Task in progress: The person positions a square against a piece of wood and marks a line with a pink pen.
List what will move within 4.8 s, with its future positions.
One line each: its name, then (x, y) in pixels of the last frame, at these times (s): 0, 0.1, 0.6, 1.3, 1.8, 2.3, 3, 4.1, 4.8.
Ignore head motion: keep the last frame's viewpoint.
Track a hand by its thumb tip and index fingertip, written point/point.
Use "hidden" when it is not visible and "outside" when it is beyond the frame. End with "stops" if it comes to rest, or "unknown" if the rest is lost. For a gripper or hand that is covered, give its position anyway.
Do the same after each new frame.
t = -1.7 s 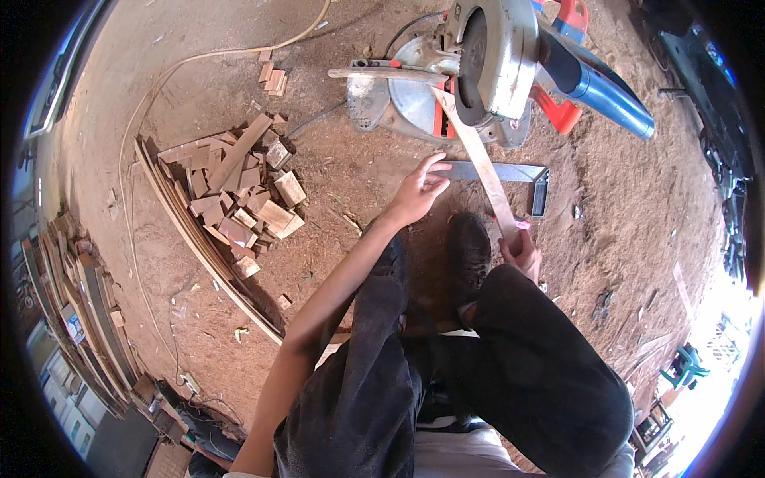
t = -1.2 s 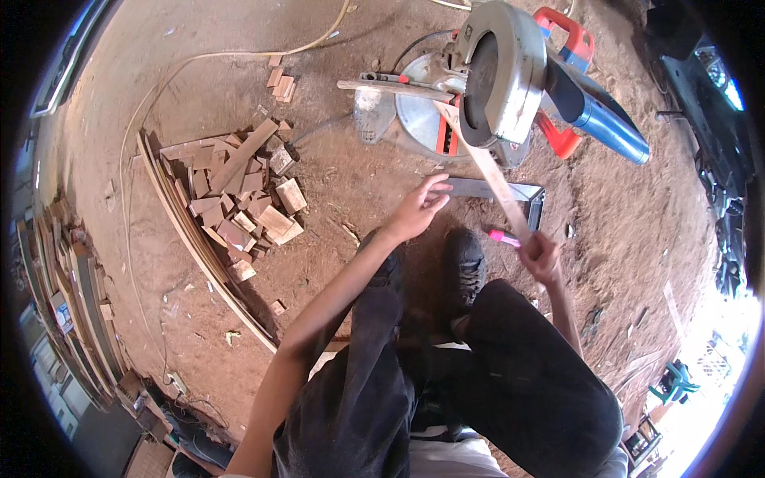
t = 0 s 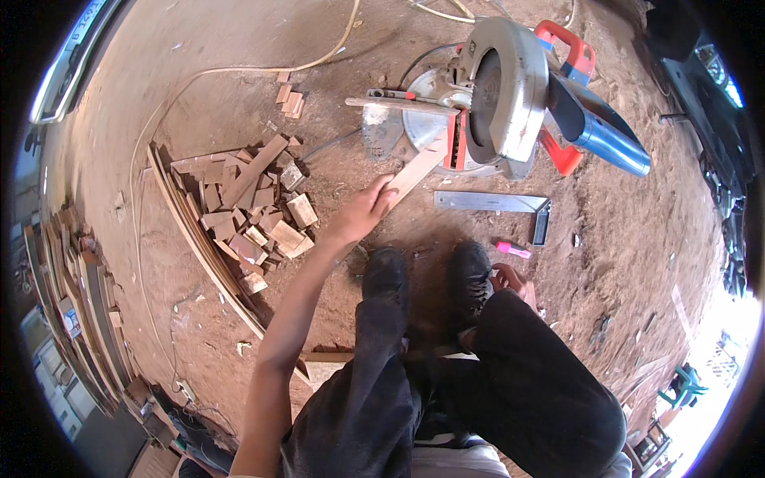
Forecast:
long wooden strip with mitred end: (391, 194) (395, 192) (404, 180) (409, 183) (408, 182) (410, 178) (406, 177) (404, 247) (430, 248)
left hand: (393, 190)/(393, 173) (398, 187)/(396, 170) (410, 176)/(412, 152) (408, 187)/(409, 160) (406, 186)/(408, 158) (407, 181)/(409, 155) (408, 172)/(400, 155) (416, 242)/(413, 227) (431, 264)/(441, 235)

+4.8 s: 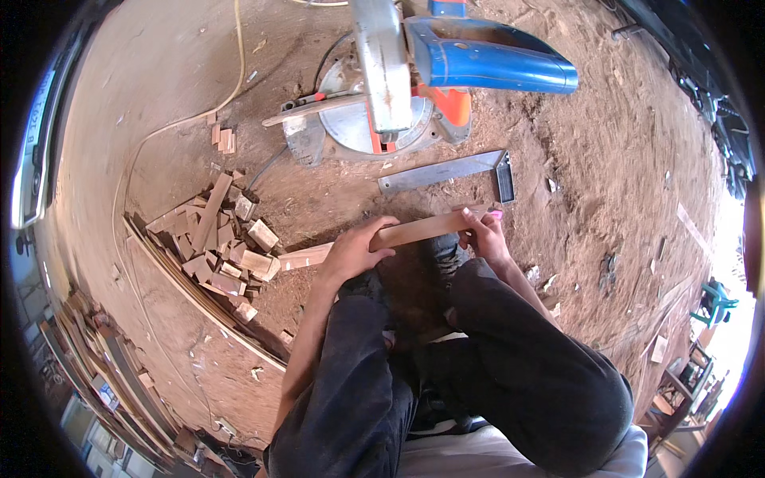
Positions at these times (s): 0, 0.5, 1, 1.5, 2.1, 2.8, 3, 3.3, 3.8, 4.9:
long wooden strip with mitred end: (386, 238) (387, 232) (388, 230) (379, 240) (355, 228) (364, 214) stops
left hand: (395, 253)/(397, 221) (384, 249)/(387, 219) (371, 253)/(377, 222) (377, 258)/(386, 227) (376, 237)/(383, 207) (385, 224)/(391, 202) (411, 236)/(417, 217) (431, 237)/(438, 225) (422, 243)/(427, 234) (380, 220)/(381, 204)
right hand: (466, 210)/(455, 215) (481, 205)/(471, 197) (472, 216)/(471, 198) (507, 198)/(501, 195) (530, 198)/(524, 200) (508, 203)/(503, 206) (465, 217)/(461, 221) (438, 225)/(440, 232) (432, 238)/(437, 240) (483, 222)/(480, 208)

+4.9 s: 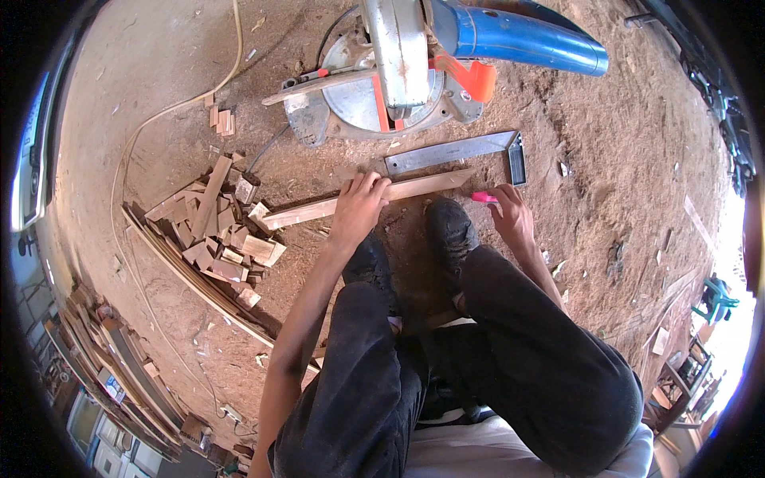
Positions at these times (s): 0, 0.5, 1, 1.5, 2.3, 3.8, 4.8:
long wooden strip with mitred end: (368, 196) (353, 234) (161, 279) (328, 207) (359, 191) (355, 179) (356, 199)
pink highlighter pen: (491, 200) (491, 202) (489, 195) (506, 180) (464, 173) (482, 160) (487, 180)
pink highlighter cap: (479, 196) (482, 195) (478, 187) (502, 173) (459, 169) (478, 153) (484, 171)
left hand: (386, 202)/(387, 185) (339, 237)/(343, 224) (125, 297)/(117, 287) (288, 213)/(276, 209) (322, 217)/(323, 215) (327, 195)/(315, 169) (331, 209)/(324, 198)
right hand: (492, 205)/(489, 191) (491, 207)/(492, 191) (483, 199)/(486, 183) (498, 181)/(502, 170) (453, 173)/(453, 163) (459, 162)/(458, 158) (464, 188)/(466, 178)

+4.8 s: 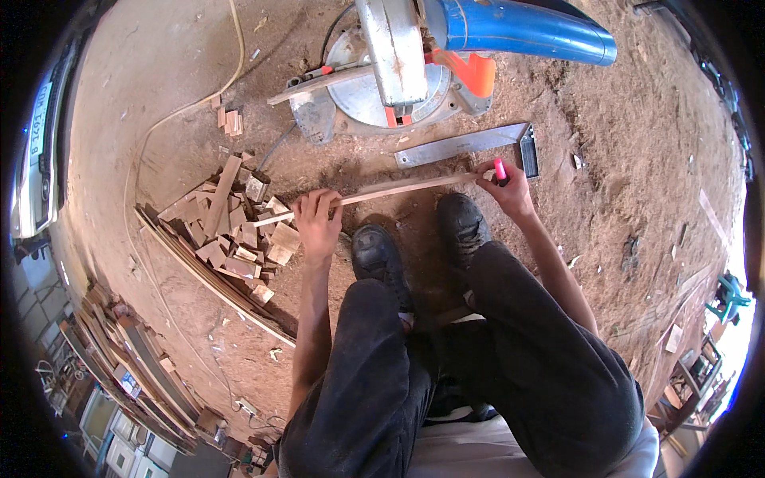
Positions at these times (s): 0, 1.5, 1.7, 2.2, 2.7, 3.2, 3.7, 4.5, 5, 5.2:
metal try square with black handle: (478, 141) (478, 141) (478, 141) (478, 141) (478, 141) (478, 141) (480, 141) (482, 150) (449, 144) (437, 151)
pink highlighter pen: (501, 173) (487, 183) (487, 174) (447, 209) (447, 237) (543, 156) (545, 149) (552, 161) (522, 156) (507, 158)
pink highlighter cap: (498, 164) (480, 176) (483, 166) (426, 192) (436, 238) (538, 147) (543, 139) (550, 150) (519, 145) (504, 148)
left hand: (344, 204)/(337, 193) (343, 203)/(338, 197) (338, 194)/(334, 183) (430, 211)/(429, 179) (436, 247)/(434, 233) (397, 200)/(397, 175) (387, 197)/(394, 174) (393, 202)/(400, 179) (394, 194)/(388, 185) (392, 192)/(385, 185)
right hand: (479, 181)/(480, 171) (473, 184)/(476, 174) (473, 176)/(475, 164) (446, 192)/(428, 200) (450, 248)/(456, 235) (531, 154)/(534, 147) (534, 153)/(542, 149) (532, 161)/(533, 167) (501, 157)/(500, 162) (489, 161)/(491, 166)

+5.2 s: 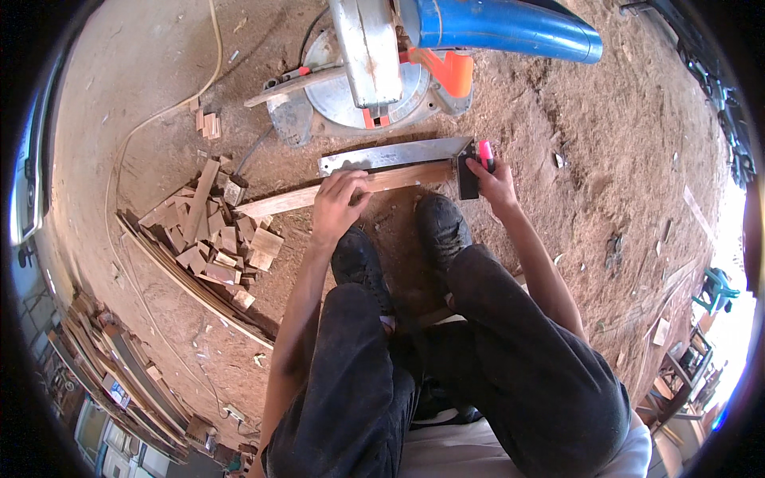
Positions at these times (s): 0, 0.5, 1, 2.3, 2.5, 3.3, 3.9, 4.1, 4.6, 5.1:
metal try square with black handle: (416, 152) (413, 151) (407, 144) (402, 140) stops
pink highlighter pen: (488, 158) (477, 159) (476, 150) (468, 156) (468, 155) (461, 178) (424, 270) (420, 292) (525, 217) (455, 136)
pink highlighter cap: (484, 148) (472, 149) (471, 140) (462, 144) (461, 144) (450, 168) (414, 273) (406, 293) (254, 236) (398, 182)
left hand: (370, 194)/(363, 188) (369, 190)/(360, 185) (362, 186)/(352, 180) (361, 183)/(353, 172) (362, 182)/(354, 171) (393, 194)/(385, 167) (418, 281)/(403, 268) (415, 306)/(396, 294) (284, 235)/(266, 233) (399, 181)/(398, 172)
right hand: (469, 162)/(471, 166) (464, 161)/(474, 141) (464, 155)/(469, 134) (463, 158)/(466, 147) (463, 158)/(466, 148) (449, 184)/(450, 175) (426, 276)/(431, 269) (425, 301)/(426, 286) (522, 214)/(518, 203) (451, 134)/(446, 132)

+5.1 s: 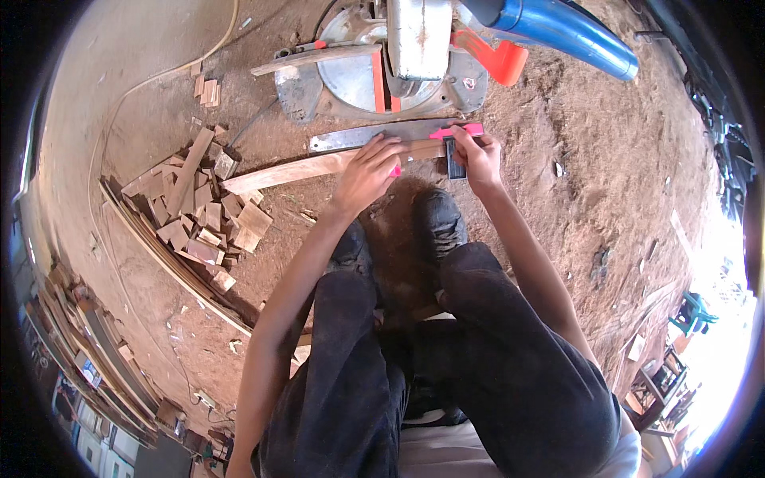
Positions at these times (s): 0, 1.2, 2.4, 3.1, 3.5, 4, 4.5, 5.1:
pink highlighter pen: (459, 131) (443, 139) (447, 141) (478, 138) (508, 147) (494, 157) (475, 157) (472, 158)
pink highlighter cap: (396, 172) (389, 171) (389, 169) (385, 171) (341, 173) (324, 175) (337, 164) (349, 154)
left hand: (397, 172)/(397, 162) (386, 169)/(390, 163) (386, 168)/(392, 162) (387, 169)/(383, 169) (359, 172)/(343, 170) (337, 177)/(329, 167) (356, 171)/(337, 165) (366, 170)/(349, 155)
right hand: (456, 129)/(450, 127) (440, 136)/(437, 134) (441, 138)/(439, 136) (487, 133)/(477, 127) (505, 147)/(502, 135) (486, 149)/(485, 143) (462, 154)/(468, 136) (466, 155)/(466, 135)

